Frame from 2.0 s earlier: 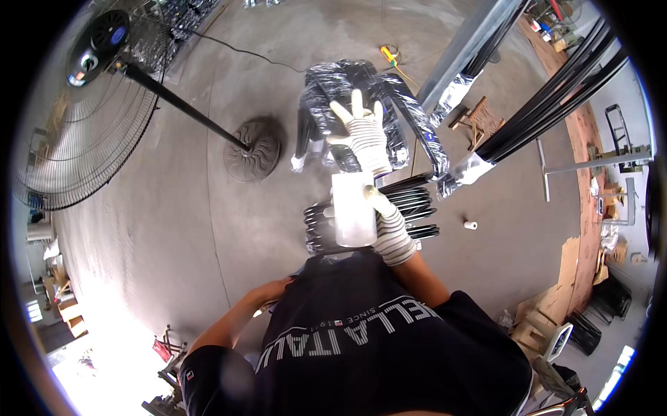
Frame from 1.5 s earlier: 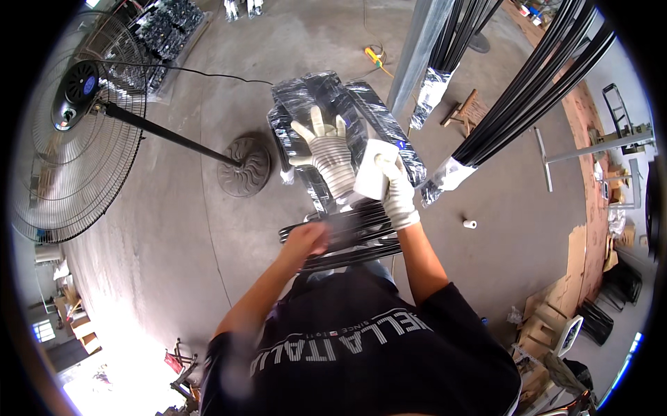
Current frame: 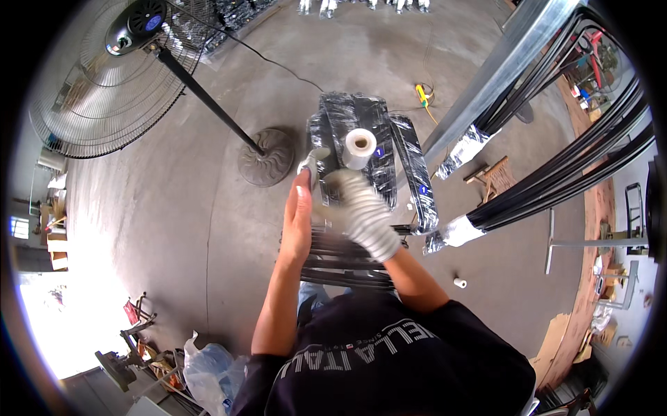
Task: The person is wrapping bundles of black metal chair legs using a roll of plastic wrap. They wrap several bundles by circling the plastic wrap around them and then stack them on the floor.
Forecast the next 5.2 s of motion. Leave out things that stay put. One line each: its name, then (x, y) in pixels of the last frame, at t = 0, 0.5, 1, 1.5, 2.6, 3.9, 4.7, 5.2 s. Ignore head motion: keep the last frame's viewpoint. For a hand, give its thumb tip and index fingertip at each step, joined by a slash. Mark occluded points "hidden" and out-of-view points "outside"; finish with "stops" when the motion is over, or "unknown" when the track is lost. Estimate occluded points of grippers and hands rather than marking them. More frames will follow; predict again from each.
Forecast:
roll of plastic wrap: (359, 149) (359, 149) (359, 149) (359, 149) (359, 149) (359, 149) (357, 192) (358, 212)
left hand: (297, 184)/(310, 167) (303, 219)/(297, 206) (231, 227)/(243, 198) (257, 221)/(270, 210) (228, 180)/(224, 157) (297, 189)/(289, 170) (333, 219)/(318, 179) (325, 198)/(327, 197)
right hand: (321, 196)/(329, 176) (291, 211)/(293, 207) (272, 240)/(279, 238) (259, 216)/(261, 219) (271, 212)/(272, 197) (261, 209)/(264, 205) (383, 196)/(370, 154) (382, 214)/(362, 171)

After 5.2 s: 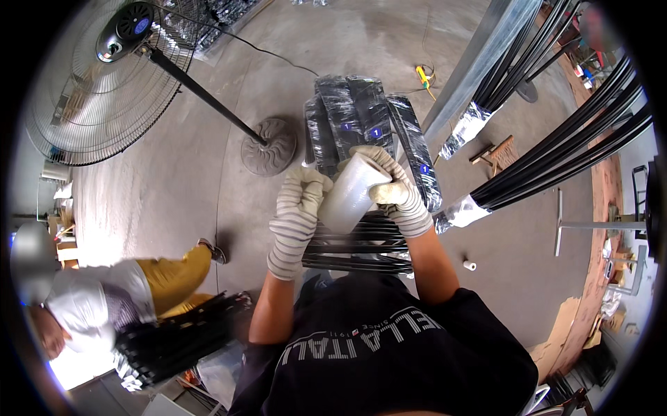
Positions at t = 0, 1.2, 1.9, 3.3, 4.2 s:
roll of plastic wrap: (352, 192) (347, 209) (362, 296) (408, 282) (365, 294)
bundle of black metal chair legs: (354, 246) (354, 246) (354, 246) (354, 246) (352, 277)
left hand: (319, 181)/(321, 179) (308, 187)/(308, 179) (363, 268)/(363, 267) (406, 204)/(408, 204) (349, 250)/(357, 251)
right hand: (376, 193)/(356, 151) (370, 186)/(337, 182) (391, 312)/(377, 278) (399, 293)/(422, 274) (359, 279)/(382, 283)

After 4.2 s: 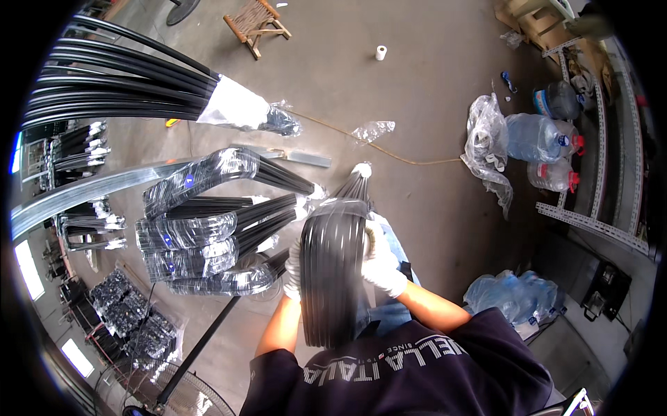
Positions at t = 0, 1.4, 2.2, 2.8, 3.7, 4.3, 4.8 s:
roll of plastic wrap: (367, 244) hidden (340, 245) (342, 133) (434, 146) (483, 141) (393, 245)
bundle of black metal chair legs: (333, 270) (344, 280) (364, 279) (357, 266) (400, 265) (389, 213) (357, 220)
left hand: (315, 250)/(318, 239) (350, 236)/(349, 215) (363, 252)/(342, 228) (355, 151)/(342, 116) (407, 191)/(403, 156) (382, 201)/(437, 204) (344, 203)/(372, 188)
right hand: (339, 259)/(354, 221) (372, 228)/(321, 234) (381, 229)/(342, 230) (377, 220)/(334, 216) (422, 170)/(435, 131) (465, 164)/(479, 120) (391, 261)/(385, 223)

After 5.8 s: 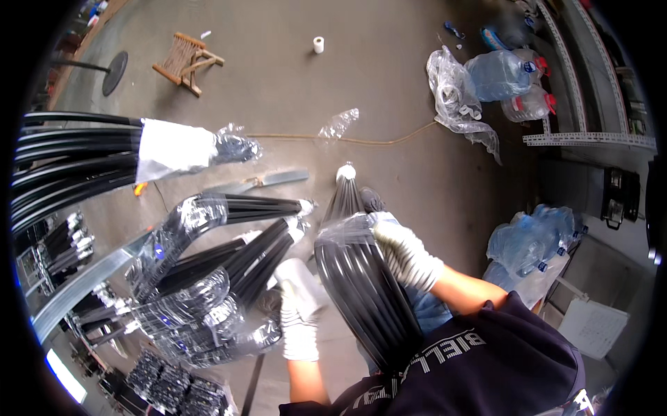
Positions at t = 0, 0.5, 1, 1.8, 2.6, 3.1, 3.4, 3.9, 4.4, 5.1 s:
roll of plastic wrap: (301, 286) (310, 293) (298, 267) (320, 187) (430, 268) (353, 311) (374, 256) (506, 218) (375, 308) (482, 288)
bundle of black metal chair legs: (365, 296) (390, 273) (398, 277) (402, 280) (402, 280) (402, 280) (402, 280) (436, 268) (406, 272) (410, 282)
left hand: (286, 283)/(302, 271) (295, 288)/(307, 275) (278, 262)/(309, 254) (322, 176)/(335, 171) (376, 169)/(396, 200) (338, 310)/(331, 292) (402, 279)/(347, 249) (425, 180)/(438, 196) (375, 301)/(356, 287) (404, 327)/(446, 290)
right hand: (367, 237)/(356, 245) (398, 187)/(394, 199) (364, 223)/(358, 231) (382, 174)/(366, 180) (423, 252)/(407, 262) (385, 290)/(375, 286) (460, 228)/(440, 209) (511, 200)/(478, 204) (421, 289)/(408, 284) (492, 274)/(468, 252)

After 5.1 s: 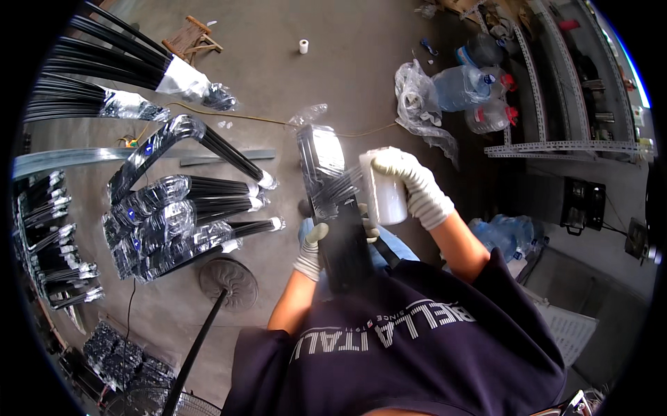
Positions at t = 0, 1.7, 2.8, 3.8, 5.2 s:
roll of plastic wrap: (384, 187) hidden (429, 239) (431, 300) (407, 312)
bundle of black metal chair legs: (336, 208) (362, 212) (379, 213) (375, 216) (335, 237)
left hand: (318, 221)/(363, 209) (369, 278)/(357, 272) (394, 252)/(402, 241) (389, 247)/(395, 237) (419, 321)/(401, 307)
right hand: (385, 165)/(371, 159) (352, 243)/(351, 237) (429, 234)/(414, 229) (432, 309)/(417, 278) (371, 287)/(362, 281)

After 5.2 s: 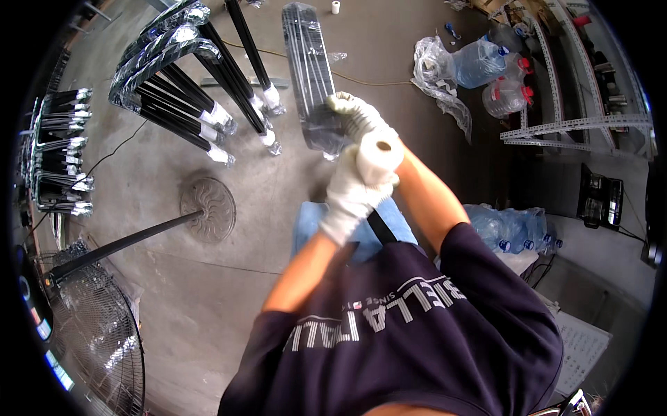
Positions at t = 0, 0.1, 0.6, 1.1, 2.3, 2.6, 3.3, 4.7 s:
roll of plastic wrap: (379, 156) (377, 138) (367, 112) (357, 120) (261, 152) (340, 172) hidden (282, 154)
bundle of black metal chair legs: (311, 78) (323, 68) (323, 68) (314, 64) (314, 57) (306, 75) (331, 61) (272, 43)
left hand: (397, 182)/(371, 146) (392, 159)/(369, 130) (324, 102)/(309, 90) (317, 93)/(316, 95) (288, 155)/(252, 148) (343, 183)/(320, 169) (314, 118)/(324, 114) (283, 152)/(270, 143)
right hand: (332, 99)/(325, 100) (374, 98)/(349, 90) (375, 105)/(362, 101) (350, 127)/(358, 104) (301, 124)/(311, 100) (334, 191)/(341, 143) (325, 94)/(322, 87) (296, 104)/(286, 103)

